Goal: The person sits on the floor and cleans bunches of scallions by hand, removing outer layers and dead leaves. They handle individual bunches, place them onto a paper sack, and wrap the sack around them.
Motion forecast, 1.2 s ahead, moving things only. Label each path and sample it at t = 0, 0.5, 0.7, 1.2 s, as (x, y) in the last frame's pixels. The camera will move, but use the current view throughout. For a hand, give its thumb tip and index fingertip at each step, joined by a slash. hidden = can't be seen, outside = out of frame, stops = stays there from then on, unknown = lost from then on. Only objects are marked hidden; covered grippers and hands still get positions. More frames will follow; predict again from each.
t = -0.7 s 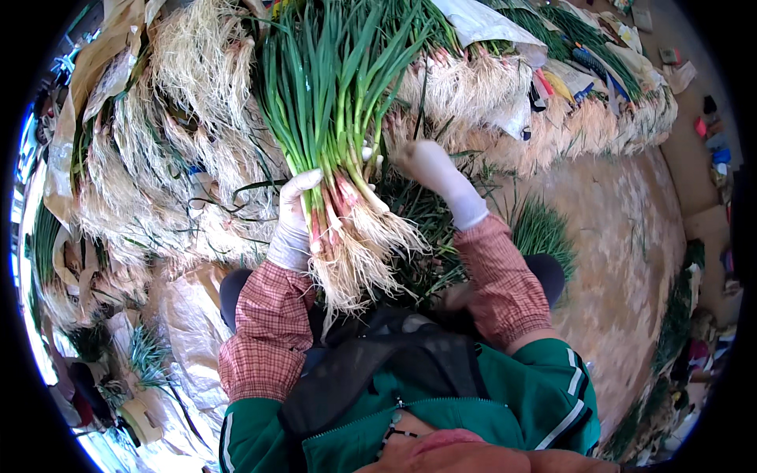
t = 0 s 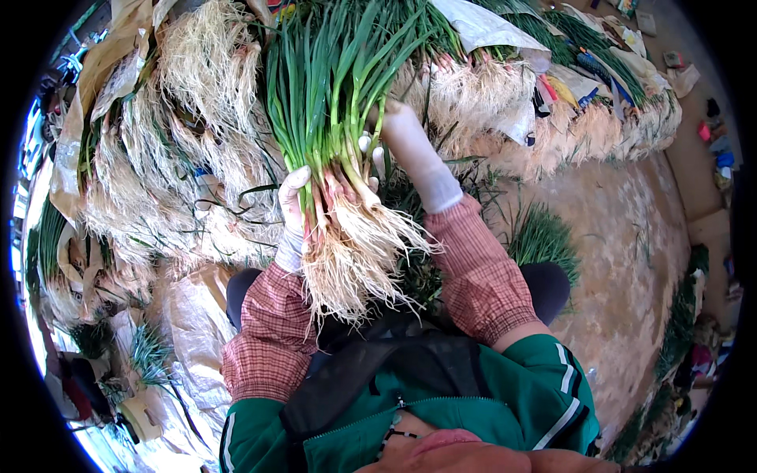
bunch of scallions: (331, 151) (358, 154) (373, 152) (416, 98)
left hand: (300, 169)/(345, 133) (319, 166)/(369, 136) (336, 163)/(381, 151) (369, 94)/(430, 91)
right hand: (372, 113)/(371, 113) (453, 229)/(452, 222) (457, 230)/(464, 205) (419, 197)/(462, 131)

